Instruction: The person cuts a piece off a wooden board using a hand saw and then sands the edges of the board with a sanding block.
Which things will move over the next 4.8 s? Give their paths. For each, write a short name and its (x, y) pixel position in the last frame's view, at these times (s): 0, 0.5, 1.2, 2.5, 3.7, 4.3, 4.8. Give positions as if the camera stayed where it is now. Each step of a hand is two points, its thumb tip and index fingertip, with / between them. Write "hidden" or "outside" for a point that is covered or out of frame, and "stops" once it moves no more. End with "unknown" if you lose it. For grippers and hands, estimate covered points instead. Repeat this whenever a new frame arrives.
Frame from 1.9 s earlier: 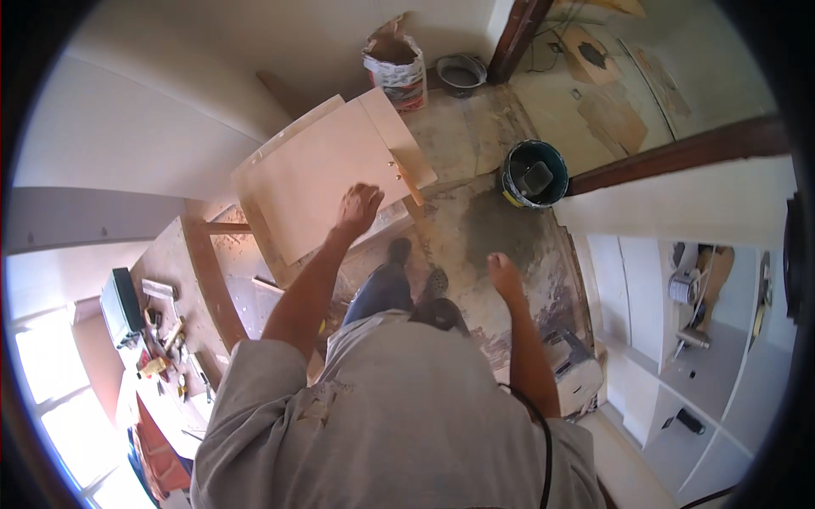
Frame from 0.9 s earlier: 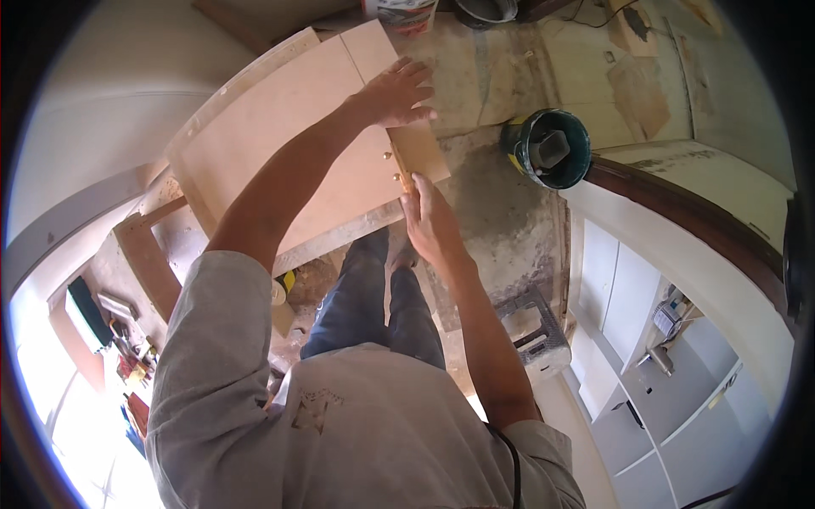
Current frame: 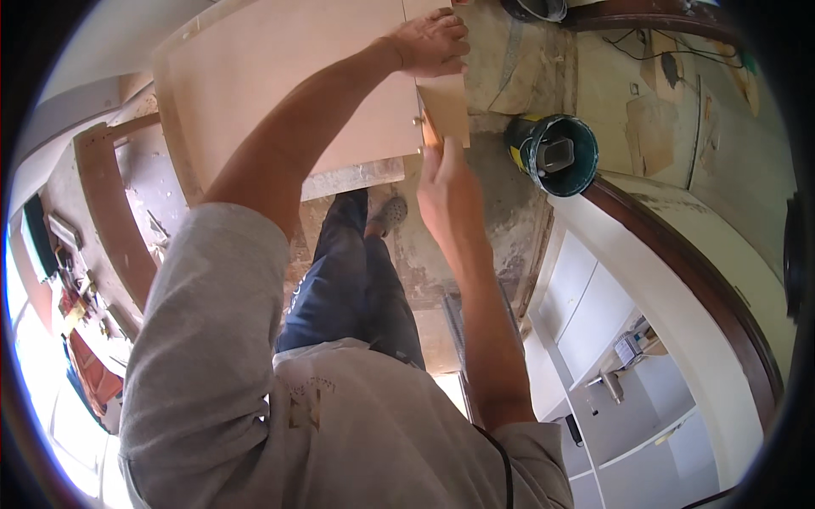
hand saw with orange handle: (427, 125) (452, 251) (439, 200) (448, 253) (451, 271) (436, 212) (412, 131)
right hand: (429, 153)/(439, 152) (456, 288)/(470, 270) (445, 242)/(453, 233) (453, 297)/(462, 283) (458, 318)/(468, 301) (441, 254)/(454, 241) (414, 158)/(428, 158)

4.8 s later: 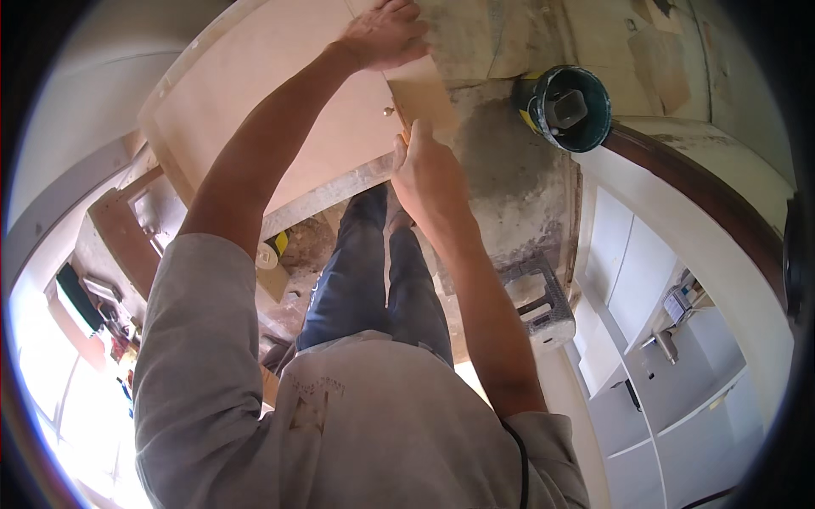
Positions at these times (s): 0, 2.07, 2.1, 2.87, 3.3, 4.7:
hand saw with orange handle: (400, 121) (447, 260) (450, 272) (455, 274) (424, 183) (430, 219)
left hand: (427, 51)/(416, 36) (417, 143)/(427, 108) stops
right hand: (403, 149)/(418, 145) (452, 301)/(462, 285) (458, 317)/(467, 299) (463, 309)/(470, 294) (422, 232)/(435, 221) (440, 270)/(448, 259)

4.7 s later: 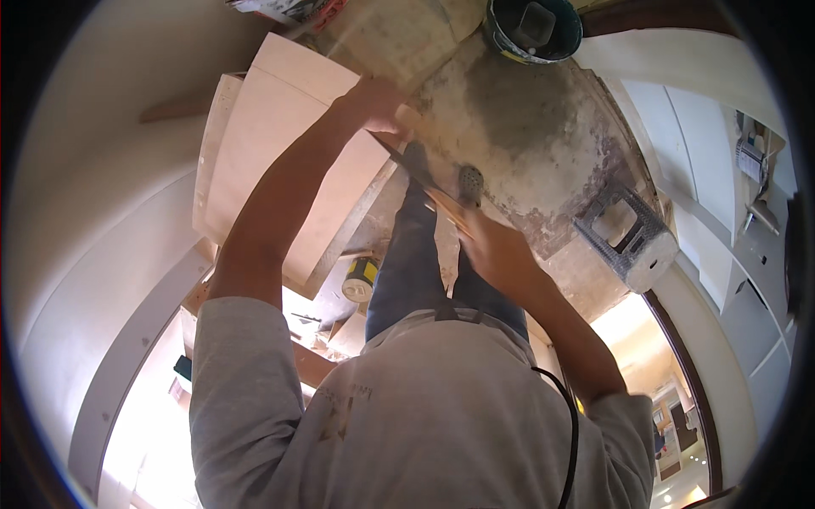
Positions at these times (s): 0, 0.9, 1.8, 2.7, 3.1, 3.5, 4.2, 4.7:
hand saw with orange handle: (430, 191) (464, 224) (394, 160) (394, 169) (465, 230) (393, 167) (412, 175) (540, 223)
narrow wooden strip: (339, 84) (339, 86) (339, 86) (338, 91) (339, 88) (337, 89) (347, 104) (331, 48)
left hand: (402, 135)/(396, 102) (406, 140)/(400, 105) (400, 139)/(394, 106) (396, 138)/(398, 103) (398, 141)/(397, 103) (403, 139)/(393, 107) (403, 163)/(406, 127) (427, 99)/(417, 47)
right hand: (462, 231)/(468, 217) (499, 265)/(504, 255) (418, 195)/(427, 192) (417, 206)/(430, 201) (494, 268)/(499, 255) (411, 203)/(421, 196) (420, 190)/(428, 183) (539, 234)/(546, 236)

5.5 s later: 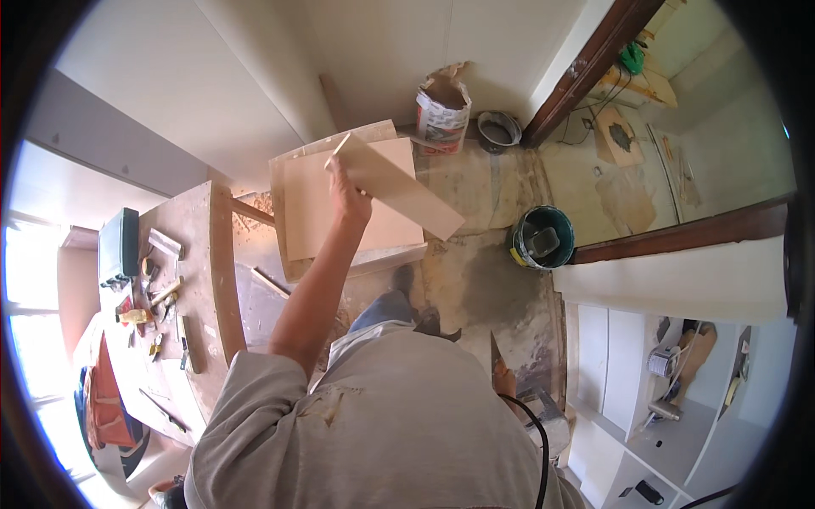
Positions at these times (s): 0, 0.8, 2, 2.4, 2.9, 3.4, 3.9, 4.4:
hand saw with orange handle: (498, 361) (508, 323) (527, 226) (511, 204) (488, 130) (243, 213) (170, 223) (161, 231)
narrow wooden strip: (397, 187) (427, 151) (363, 133) (362, 123) stops
left hand: (332, 155)/(344, 152) (388, 123)/(394, 134) (334, 113)/(328, 111) (369, 149)/(367, 148) (354, 352)/(350, 354) (408, 401)/(411, 404) (402, 423)/(406, 425) (341, 438)/(347, 439)
right hand: (500, 358)/(502, 370) (505, 331)/(511, 325) (536, 238)/(542, 246) (522, 214)/(529, 217) (511, 146)/(517, 144) (293, 204)/(292, 206) (196, 230)/(190, 220) (189, 232)/(182, 224)

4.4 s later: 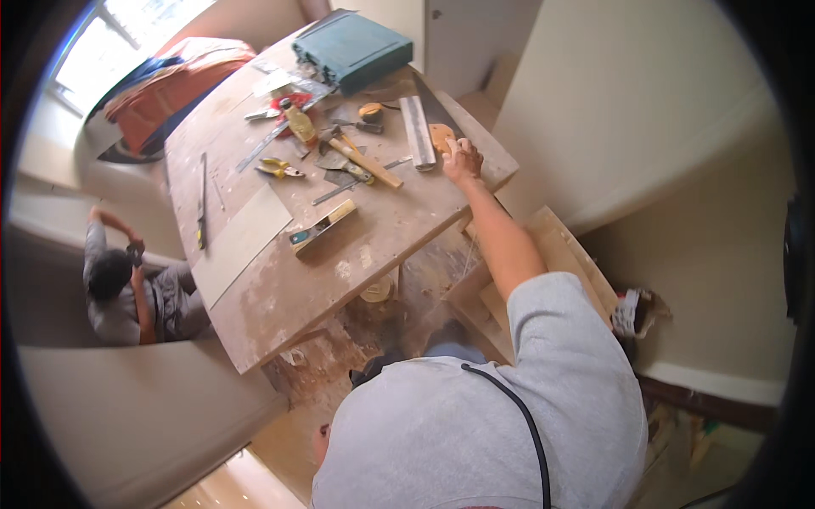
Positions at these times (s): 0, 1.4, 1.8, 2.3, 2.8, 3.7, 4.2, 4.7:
large wooden board: (509, 299) (531, 309) (568, 305) (538, 309) (531, 303) (527, 295) (529, 330) (524, 320)
left hand: (328, 419)/(328, 420) (487, 283)/(470, 256) (510, 254)/(490, 254) (485, 261)/(454, 271) (518, 238)/(480, 240) (565, 304)/(564, 292) (507, 337)/(517, 321) (543, 356)/(552, 345)
right hand: (443, 154)/(446, 138) (560, 365)/(557, 368) (636, 343)/(630, 344) (614, 337)/(609, 336) (598, 339)/(597, 341) (590, 337)/(577, 334) (579, 347)/(569, 351) (598, 315)/(583, 313)

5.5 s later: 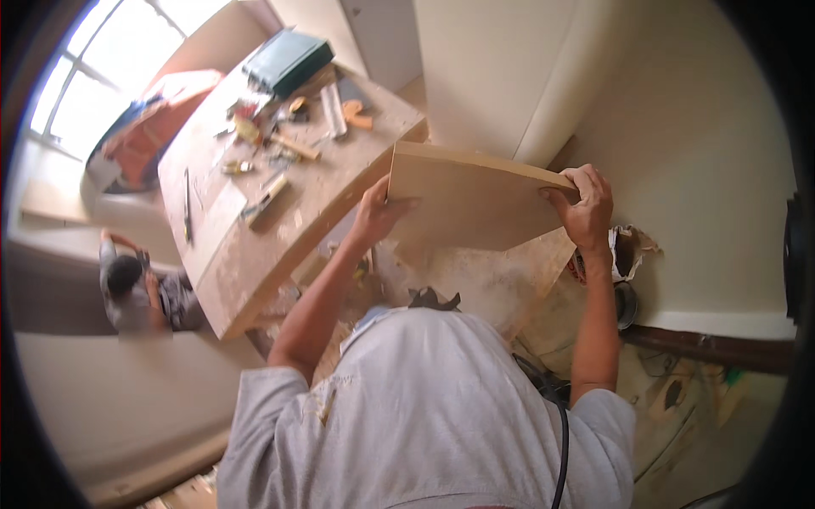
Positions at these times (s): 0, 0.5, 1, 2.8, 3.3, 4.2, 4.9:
large wooden board: (474, 197) (446, 200) (418, 205) (461, 189) (448, 192) (458, 192) (450, 196)
long gray sanding block: (334, 109) (334, 109) (334, 109) (543, 154) (491, 156) (533, 159) (444, 159)
left hand: (416, 197)/(413, 177) (401, 203)/(400, 187) (408, 217)/(416, 201) (398, 176)/(398, 164) (406, 175)/(401, 162) (401, 182)/(399, 171) (401, 188)/(402, 170)
right hand: (543, 187)/(561, 174) (517, 190)/(525, 180) (330, 94)/(343, 101) (576, 180)/(562, 132) (517, 180)/(512, 137) (555, 185)/(548, 141) (478, 181)/(458, 141)

